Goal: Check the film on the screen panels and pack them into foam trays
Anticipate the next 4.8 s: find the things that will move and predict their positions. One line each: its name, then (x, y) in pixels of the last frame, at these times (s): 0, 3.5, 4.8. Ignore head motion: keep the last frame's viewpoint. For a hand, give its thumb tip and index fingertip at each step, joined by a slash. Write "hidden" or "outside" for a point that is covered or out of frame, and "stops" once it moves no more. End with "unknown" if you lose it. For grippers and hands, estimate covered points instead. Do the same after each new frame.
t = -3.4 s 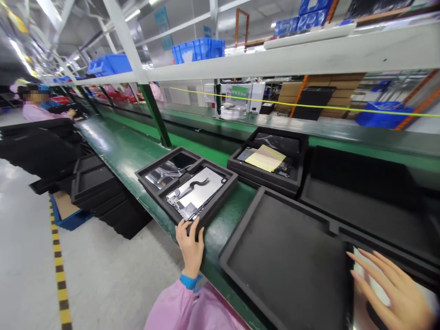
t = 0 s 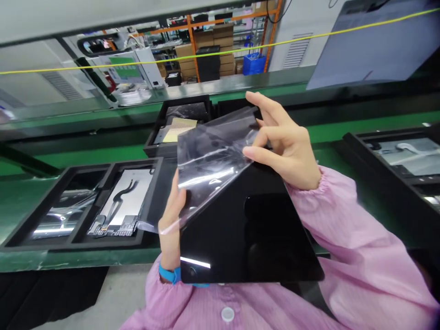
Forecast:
screen panel with clear film: (237, 206) (61, 206) (61, 206)
screen panel with clear film: hidden (273, 185) (247, 218)
left hand: (185, 188)/(179, 170) (182, 189)/(180, 170) (221, 249)/(199, 182)
right hand: (241, 150)/(255, 161) (272, 127)/(263, 131) unknown

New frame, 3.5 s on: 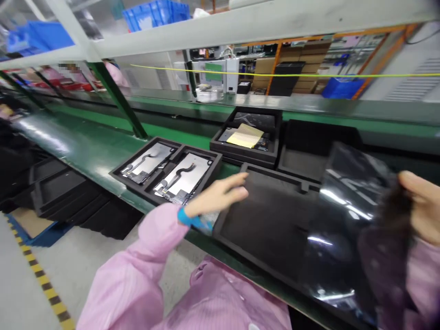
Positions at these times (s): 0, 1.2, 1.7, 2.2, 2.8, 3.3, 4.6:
screen panel with clear film: (354, 238) (361, 268) (305, 251) (295, 253) (307, 266) (294, 249) (325, 235)
left hand: (245, 192)/(245, 174) (312, 279)/(282, 196) (257, 240)/(244, 189) (257, 228)/(248, 184) (266, 193)/(278, 173) (273, 202)/(280, 179) (269, 181)/(270, 154)

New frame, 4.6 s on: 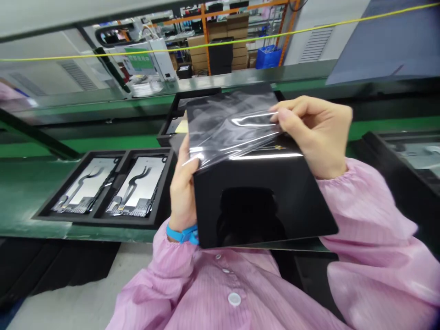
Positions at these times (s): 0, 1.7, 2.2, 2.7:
black two-slot foam tray: hidden (214, 183) (105, 185) (100, 183)
screen panel with clear film: (258, 183) (79, 179) stops
screen panel with clear film: hidden hidden (219, 173) (220, 183)
left hand: (198, 156)/(192, 130) (87, 223)/(87, 211) unknown

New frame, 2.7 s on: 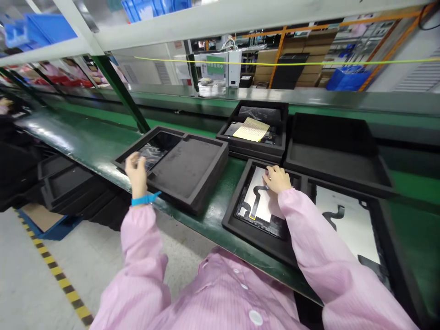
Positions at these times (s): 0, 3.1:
screen panel with clear film: (265, 200) (339, 261)
right hand: (262, 175)/(266, 169) (400, 230)/(367, 187)

